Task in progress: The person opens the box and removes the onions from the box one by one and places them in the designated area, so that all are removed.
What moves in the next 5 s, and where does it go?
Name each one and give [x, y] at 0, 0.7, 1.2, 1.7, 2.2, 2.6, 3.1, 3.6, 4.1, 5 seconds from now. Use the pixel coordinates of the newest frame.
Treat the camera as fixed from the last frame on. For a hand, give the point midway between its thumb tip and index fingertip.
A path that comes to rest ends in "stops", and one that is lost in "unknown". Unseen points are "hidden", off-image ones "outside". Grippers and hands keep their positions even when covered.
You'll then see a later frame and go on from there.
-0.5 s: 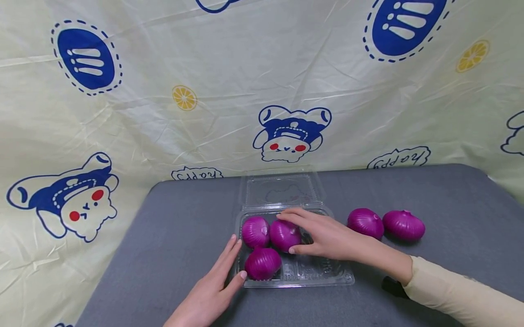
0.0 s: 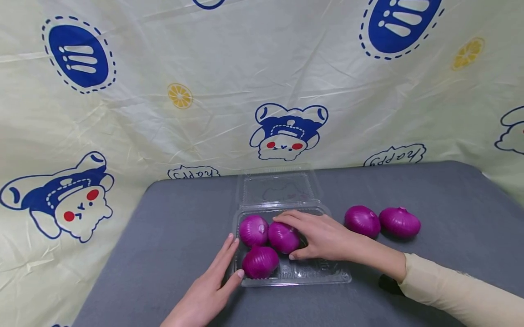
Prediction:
purple onion: [283, 236] [284, 233] [286, 233] [295, 239] [317, 243] [334, 247] [362, 244] [384, 248] [413, 235] [447, 230]
right hand: [291, 237] [290, 232] [293, 230] [302, 237] [324, 242] [335, 245] [361, 243] [384, 246] [412, 232] [442, 224]

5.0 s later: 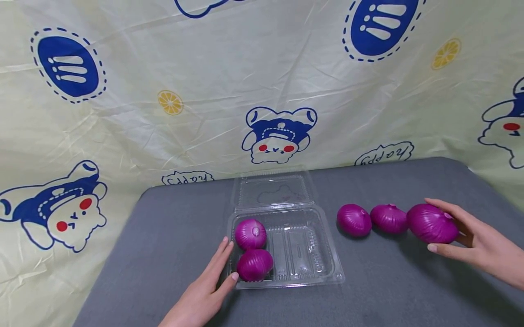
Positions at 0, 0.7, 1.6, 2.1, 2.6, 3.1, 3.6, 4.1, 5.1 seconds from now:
right hand: [429, 219] [436, 217] [426, 216] [425, 210] [405, 215] [371, 226] [339, 229] [312, 240] [266, 257]

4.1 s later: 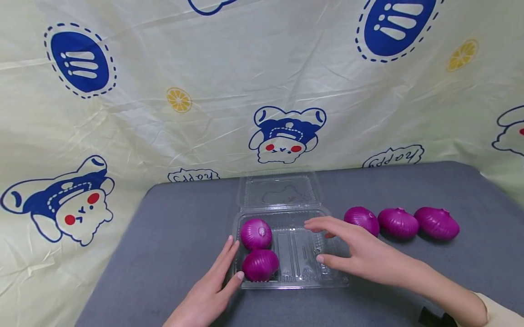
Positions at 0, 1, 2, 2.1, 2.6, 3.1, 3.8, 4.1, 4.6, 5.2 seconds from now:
purple onion: [260, 265] [261, 264] [264, 264] [266, 263] [282, 259] [305, 254] [347, 258] [366, 259] [380, 258] [380, 258]
right hand: [319, 242] [272, 258] [267, 259] [269, 258] [285, 255] [311, 248] [352, 256] [369, 256] [379, 260] [379, 256]

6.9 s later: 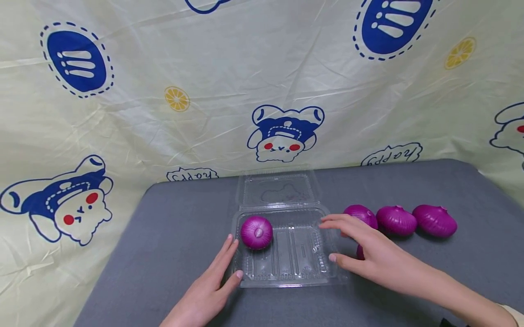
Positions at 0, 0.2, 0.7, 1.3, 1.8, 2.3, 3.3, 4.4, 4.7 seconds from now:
purple onion: [256, 233] [256, 233] [256, 233] [257, 233] [256, 240] [259, 249] [278, 242] [312, 240] [325, 242]
right hand: [331, 241] [318, 242] [292, 241] [272, 232] [262, 235] [264, 250] [281, 245] [316, 239] [329, 240]

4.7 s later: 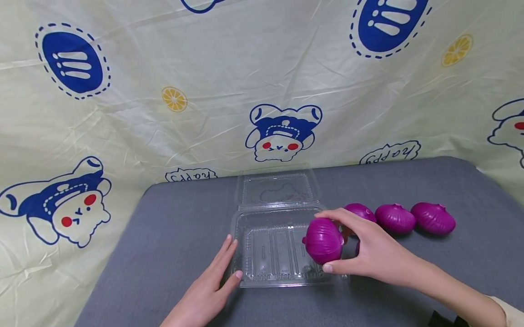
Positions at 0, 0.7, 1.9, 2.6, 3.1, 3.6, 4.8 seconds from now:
purple onion: [323, 241] [356, 245] [407, 247] [425, 250] [421, 251] [417, 250] [416, 250]
right hand: [328, 239] [361, 244] [408, 244] [427, 247] [423, 250] [421, 250] [419, 249]

